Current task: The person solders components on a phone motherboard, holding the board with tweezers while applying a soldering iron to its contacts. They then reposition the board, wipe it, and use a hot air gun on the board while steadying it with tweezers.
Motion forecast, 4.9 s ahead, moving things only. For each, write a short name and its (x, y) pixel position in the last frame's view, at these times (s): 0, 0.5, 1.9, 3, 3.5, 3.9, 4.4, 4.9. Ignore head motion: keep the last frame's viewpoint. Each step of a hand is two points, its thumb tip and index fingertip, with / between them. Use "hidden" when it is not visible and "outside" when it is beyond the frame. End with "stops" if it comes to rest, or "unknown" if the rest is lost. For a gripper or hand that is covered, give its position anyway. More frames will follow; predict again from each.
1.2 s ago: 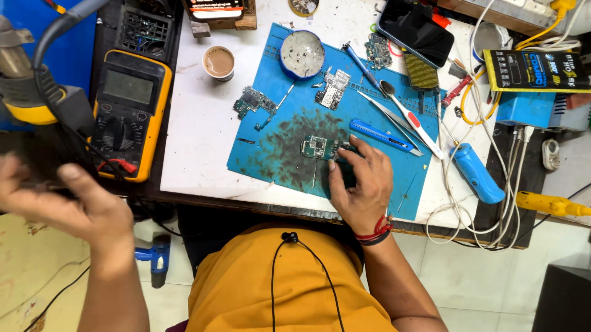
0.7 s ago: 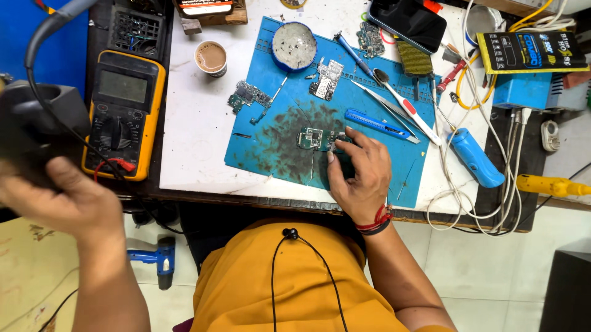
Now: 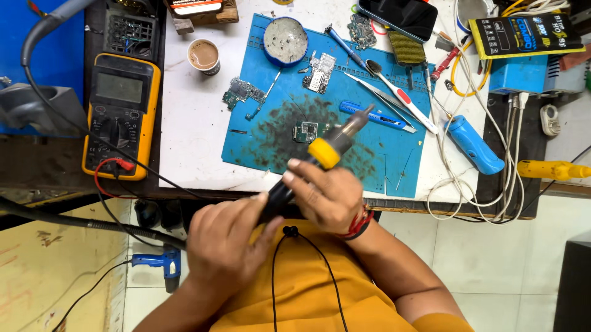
hot air gun with black handle and yellow collar: (301, 175) (275, 183) (263, 63) (251, 67) (251, 68) (251, 67) (247, 64) (245, 63)
thin metal tweezers: (393, 110) (393, 110) hidden (359, 142) stops
left hand: (279, 227)/(265, 206) (267, 221)/(249, 168) (286, 27)/(274, 49) (271, 34)/(262, 59) (271, 34)/(262, 56) (272, 35)/(263, 59) (265, 31)/(257, 56) (264, 29)/(255, 55)
right hand: (298, 185)/(287, 174) (283, 197)/(285, 185) (400, 104)/(413, 101) (333, 138)/(338, 129) (330, 140)/(335, 130) (330, 139)/(335, 129) (327, 137)/(332, 128) (327, 136)/(331, 127)

